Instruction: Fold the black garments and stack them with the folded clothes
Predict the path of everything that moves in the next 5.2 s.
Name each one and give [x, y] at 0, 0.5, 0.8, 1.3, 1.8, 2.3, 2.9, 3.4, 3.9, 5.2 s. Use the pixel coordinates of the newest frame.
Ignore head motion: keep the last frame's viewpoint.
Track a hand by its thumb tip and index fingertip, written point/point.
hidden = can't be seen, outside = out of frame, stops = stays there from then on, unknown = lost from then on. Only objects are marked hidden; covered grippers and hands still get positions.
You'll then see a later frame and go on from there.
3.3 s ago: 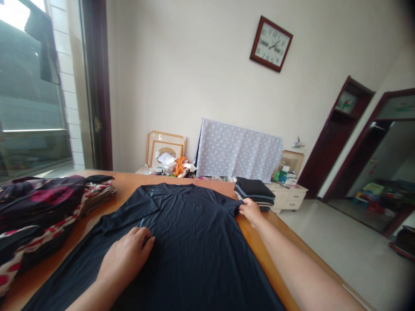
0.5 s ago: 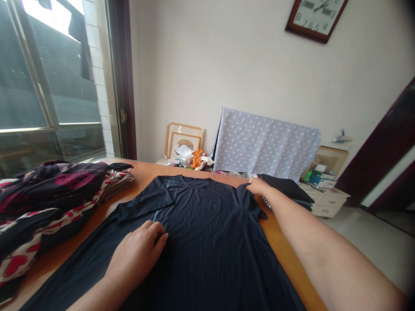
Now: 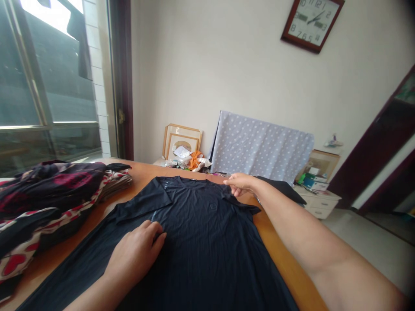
black T-shirt: [193, 240] [193, 242] [194, 241] [193, 242] [192, 243] [194, 243] [193, 241] [192, 244] [185, 260] [185, 260]
left hand: [164, 235]/[161, 238] [164, 235]/[160, 238] [163, 235]/[159, 239] [163, 236]/[159, 239] [163, 235]/[159, 238] [163, 235]/[160, 238] [163, 236]/[159, 238] [163, 236]/[159, 239] [164, 237]/[159, 240] [152, 229]/[152, 234]
right hand: [226, 185]/[232, 188] [238, 208]/[238, 208] [224, 213]/[227, 210] [241, 192]/[240, 195] [234, 185]/[235, 187] [241, 211]/[243, 213] [238, 217]/[237, 216] [244, 222]/[241, 222] [277, 305]/[267, 295] outside

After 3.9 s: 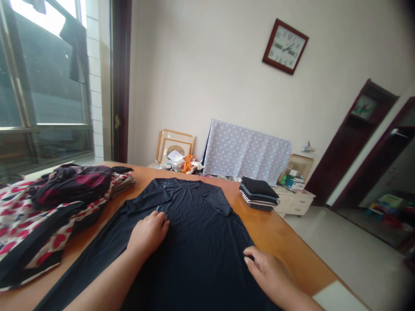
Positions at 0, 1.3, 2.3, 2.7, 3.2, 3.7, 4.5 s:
left hand: [169, 222]/[165, 225] [161, 215]/[160, 220] [43, 239]/[49, 246] [66, 308]/[85, 283] outside/[89, 283] outside/[97, 282] outside/[99, 283]
right hand: [250, 260]/[244, 257] outside outside outside outside/[212, 302] outside/[227, 299] [274, 308]/[265, 296]

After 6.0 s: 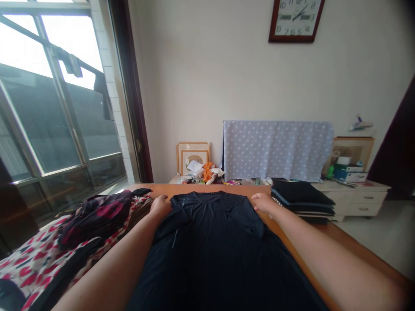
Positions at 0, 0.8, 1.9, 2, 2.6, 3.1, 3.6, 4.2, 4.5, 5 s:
black T-shirt: [217, 251] [216, 257] outside outside outside outside outside outside stops
left hand: [171, 204]/[168, 197] [181, 206]/[178, 202] outside outside outside outside unknown
right hand: [252, 203]/[251, 202] [239, 204]/[239, 196] outside outside outside outside unknown

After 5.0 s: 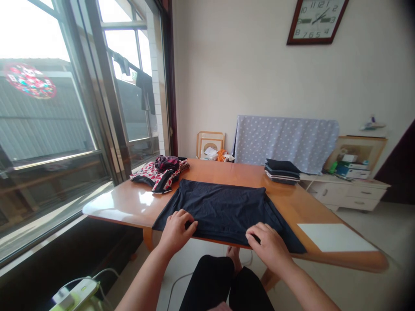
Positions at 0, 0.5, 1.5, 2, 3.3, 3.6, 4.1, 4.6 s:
left hand: [196, 222]/[193, 224] [193, 200]/[194, 201] [217, 203]/[216, 205] [216, 203]/[215, 205] [221, 206]/[220, 196] [221, 206]/[220, 196] [219, 204]/[217, 196] [220, 205]/[217, 196]
right hand: [251, 236]/[249, 238] [252, 221]/[247, 220] [234, 210]/[234, 206] [228, 187]/[225, 186] [219, 186]/[219, 185] [215, 190]/[215, 186] [224, 188]/[227, 185] [244, 191]/[250, 187]

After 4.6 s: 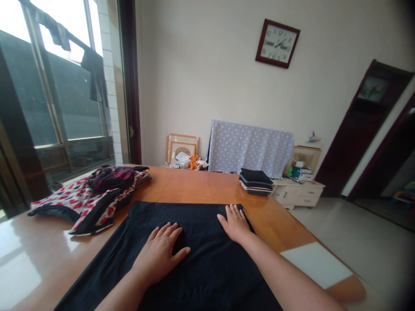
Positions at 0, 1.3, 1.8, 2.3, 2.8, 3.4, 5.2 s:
black T-shirt: [188, 244] [188, 244] [188, 244] [188, 244] [188, 244] [188, 244] [203, 245]
left hand: [187, 250]/[183, 230] [190, 252]/[184, 232] [190, 251]/[179, 245] [170, 245]/[165, 241] [168, 246]/[163, 240] [181, 248]/[180, 241] [95, 286]/[91, 287]
right hand: [219, 217]/[227, 208] [228, 267]/[229, 244] [231, 279]/[228, 256] [232, 280]/[230, 258] [254, 262]/[248, 249] [277, 263]/[272, 258] [129, 221]/[133, 220]

